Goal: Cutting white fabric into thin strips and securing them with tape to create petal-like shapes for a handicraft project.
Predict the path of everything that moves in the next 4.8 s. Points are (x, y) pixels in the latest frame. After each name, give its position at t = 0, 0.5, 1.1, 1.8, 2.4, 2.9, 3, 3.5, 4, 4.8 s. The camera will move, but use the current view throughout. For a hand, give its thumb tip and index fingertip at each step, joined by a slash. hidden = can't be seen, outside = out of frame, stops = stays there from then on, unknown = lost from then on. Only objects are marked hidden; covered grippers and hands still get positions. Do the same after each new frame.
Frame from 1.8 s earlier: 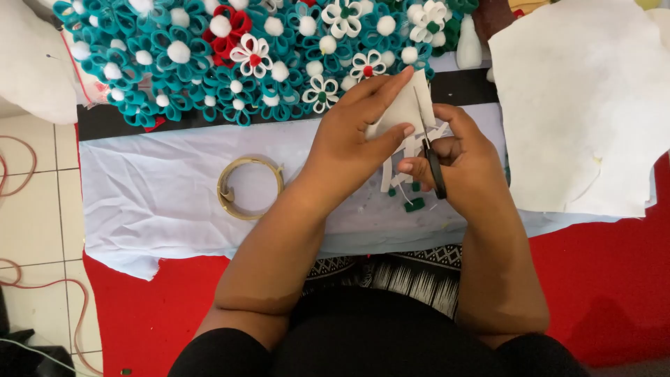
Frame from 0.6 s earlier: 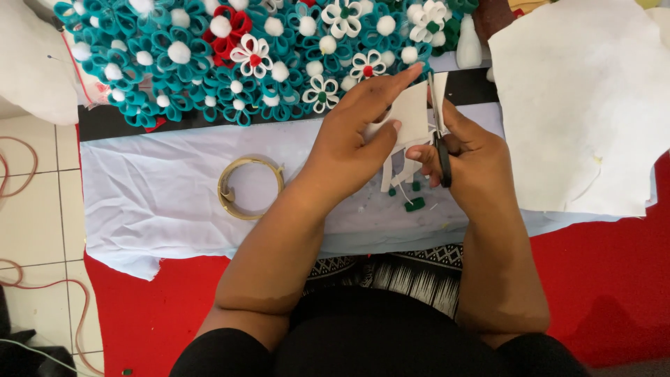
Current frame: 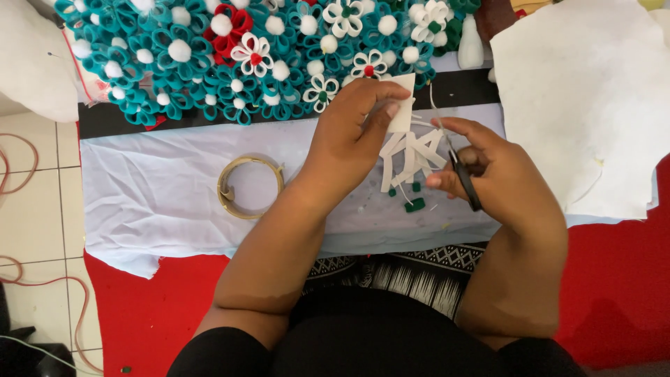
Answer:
black-handled scissors: (454, 160) (432, 149) (434, 143) (434, 141) (446, 125) (479, 118) (491, 118) (472, 123) (461, 124) (459, 122)
small white fabric piece: (398, 103) (397, 102) (411, 114) (412, 114) (404, 108) (414, 122) (417, 116) (409, 120) (406, 130) (411, 126)
left hand: (390, 105)/(408, 95) (396, 118)/(403, 67) (410, 132)/(418, 72) (411, 132)/(418, 73) (398, 121)/(410, 65) (395, 117)/(408, 64) (393, 110)/(390, 58) (384, 107)/(406, 91) (393, 127)/(424, 89) (394, 124)/(423, 67)
right hand: (427, 183)/(434, 121) (404, 163)/(409, 148) (405, 150)/(414, 153) (404, 148)/(412, 148) (416, 129)/(425, 122) (438, 119)/(462, 109) (450, 114)/(475, 106) (432, 121)/(455, 113) (425, 123)/(448, 112) (422, 124)/(446, 114)

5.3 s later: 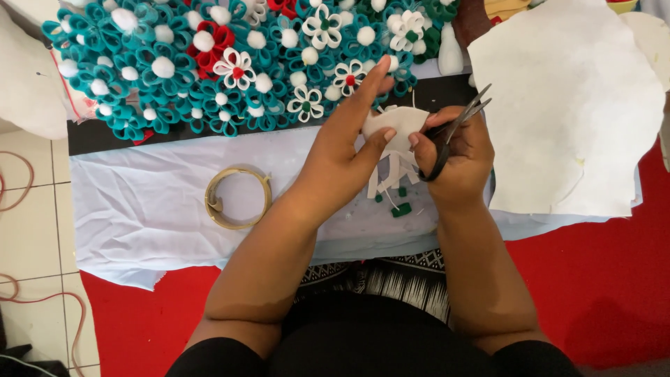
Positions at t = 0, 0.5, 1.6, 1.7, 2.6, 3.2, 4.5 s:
black-handled scissors: (451, 131) (463, 129) (467, 127) (469, 127) (403, 164) (402, 159) (407, 148)
small white fabric piece: (397, 127) (403, 127) (404, 125) (405, 126) (370, 94) (377, 98) (384, 105)
left hand: (392, 130)/(385, 62) (379, 123)/(383, 68) (378, 126)/(402, 120) (374, 130)/(404, 118) (377, 118)/(366, 75) (385, 124)/(376, 80) (392, 129)/(384, 80)
right hand: (416, 133)/(431, 125) (423, 129)/(444, 121) (423, 125)/(446, 121) (425, 123)/(448, 119) (373, 181)/(389, 169) (373, 172)/(388, 163) (376, 163)/(400, 149)

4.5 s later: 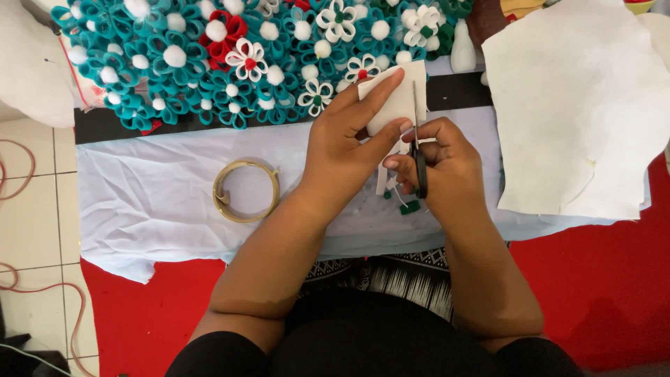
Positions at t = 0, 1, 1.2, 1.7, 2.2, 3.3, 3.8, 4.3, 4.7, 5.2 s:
black-handled scissors: (417, 143) (428, 140) (430, 139) (412, 163) (415, 157) (422, 152) (425, 146) (422, 144) (422, 142) (430, 147)
small white fabric piece: (396, 98) (406, 109) (401, 106) (387, 91) (392, 97) (402, 106) (407, 113) (405, 112) (403, 111) (388, 101)
left hand: (404, 123)/(396, 73) (411, 135)/(414, 87) (404, 126)/(410, 84) (389, 113)/(382, 64) (395, 120)/(388, 70) (405, 131)/(404, 76) (412, 136)/(414, 79) (410, 132)/(412, 78) (408, 133)/(412, 78) (387, 117)/(391, 65)
right hand: (385, 158)/(409, 144) (408, 149)/(419, 139) (406, 152)/(424, 141) (386, 178)/(405, 159) (389, 172)/(412, 156) (399, 166)/(414, 149) (405, 161)/(416, 145) (403, 154)/(413, 146) (401, 152)/(415, 146) (404, 159)/(419, 148)

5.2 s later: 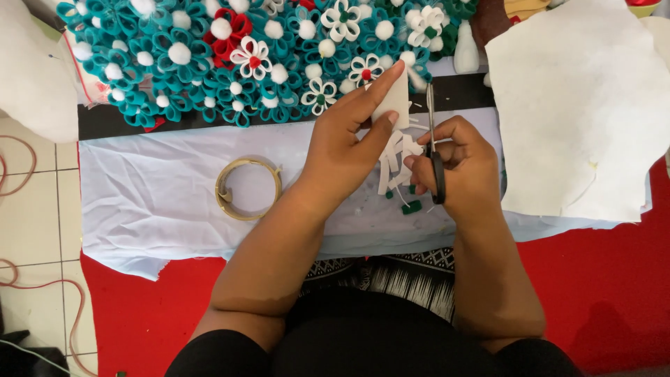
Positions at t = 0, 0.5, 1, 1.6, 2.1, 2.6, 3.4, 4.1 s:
black-handled scissors: (433, 147) (476, 132) (458, 127) (430, 142) (417, 149) (470, 134) (480, 126) (425, 145)
small white fabric piece: (393, 101) (412, 140) (401, 116) (387, 92) (377, 91) (408, 124) (418, 132) (383, 84)
left hand: (392, 116)/(396, 64) (395, 144)/(432, 110) (383, 127)/(412, 83) (381, 105)/(384, 70) (383, 107)/(391, 82) (412, 139)/(428, 97) (399, 123)/(416, 98) (385, 109)/(381, 68)
right hand: (408, 158)/(423, 148) (436, 130)/(463, 121) (425, 132)/(445, 122) (396, 152)/(414, 138) (384, 166)/(406, 142) (429, 136)/(452, 120) (441, 127)/(466, 118) (391, 160)/(410, 143)

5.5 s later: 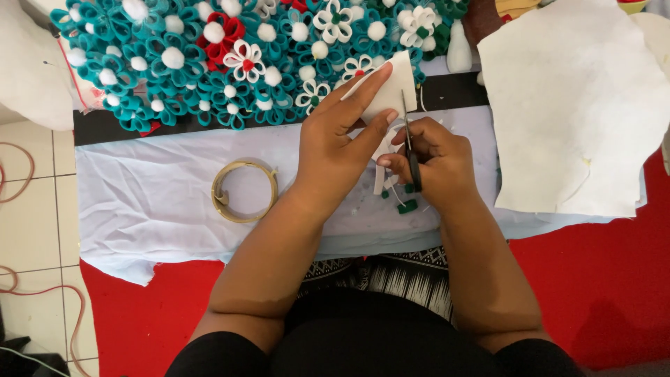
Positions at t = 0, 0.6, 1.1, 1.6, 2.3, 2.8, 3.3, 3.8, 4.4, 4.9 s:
black-handled scissors: (409, 143) (417, 138) (416, 134) (421, 134) (420, 141) (408, 151) (408, 146) (411, 142) (413, 137) (419, 133)
small white fabric piece: (384, 90) (399, 99) (398, 100) (402, 110) (377, 91) (387, 86) (392, 88) (397, 91) (401, 96) (406, 104)
left hand: (390, 115)/(386, 72) (402, 126)/(403, 82) (400, 125)/(403, 79) (405, 132)/(415, 86) (374, 106)/(381, 66) (388, 112)/(382, 74) (394, 115)/(385, 75) (397, 117)/(395, 79) (398, 121)/(400, 82) (401, 128)/(410, 90)
right hand: (379, 161)/(398, 146) (388, 159)/(403, 139) (388, 153)/(405, 140) (403, 143)/(408, 136) (393, 154)/(406, 141) (382, 160)/(399, 145) (382, 158)/(397, 145) (386, 155)/(401, 143) (390, 148)/(402, 140) (398, 147)/(407, 137)

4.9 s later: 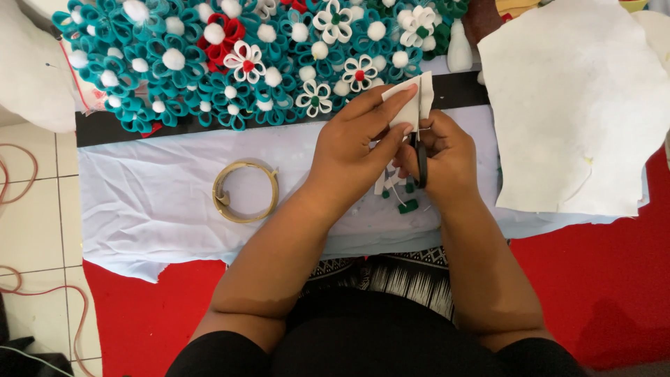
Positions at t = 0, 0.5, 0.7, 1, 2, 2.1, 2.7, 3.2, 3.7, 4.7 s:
black-handled scissors: (419, 134) (417, 129) (422, 132) (456, 131) (424, 137) (414, 142) (409, 139) (407, 138) (414, 130) (401, 152)
small white fabric piece: (405, 105) (401, 102) (389, 99) (397, 110) (371, 101) (373, 99) (392, 109) (392, 108) (384, 104) (382, 86)
left hand: (401, 129)/(409, 91) (397, 126)/(404, 89) (386, 113)/(392, 80) (386, 117)/(395, 83) (368, 105)/(370, 76) (373, 108)/(371, 75) (395, 115)/(392, 76) (395, 115)/(391, 76) (382, 108)/(384, 71) (381, 109)/(374, 67)
right hand: (398, 148)/(406, 138) (394, 141)/(405, 133) (392, 140)/(405, 135) (416, 127)/(440, 110) (392, 143)/(411, 129) (387, 150)/(400, 138) (384, 152)/(389, 143) (384, 149)/(390, 141) (391, 144)/(396, 135) (372, 165)/(391, 153)

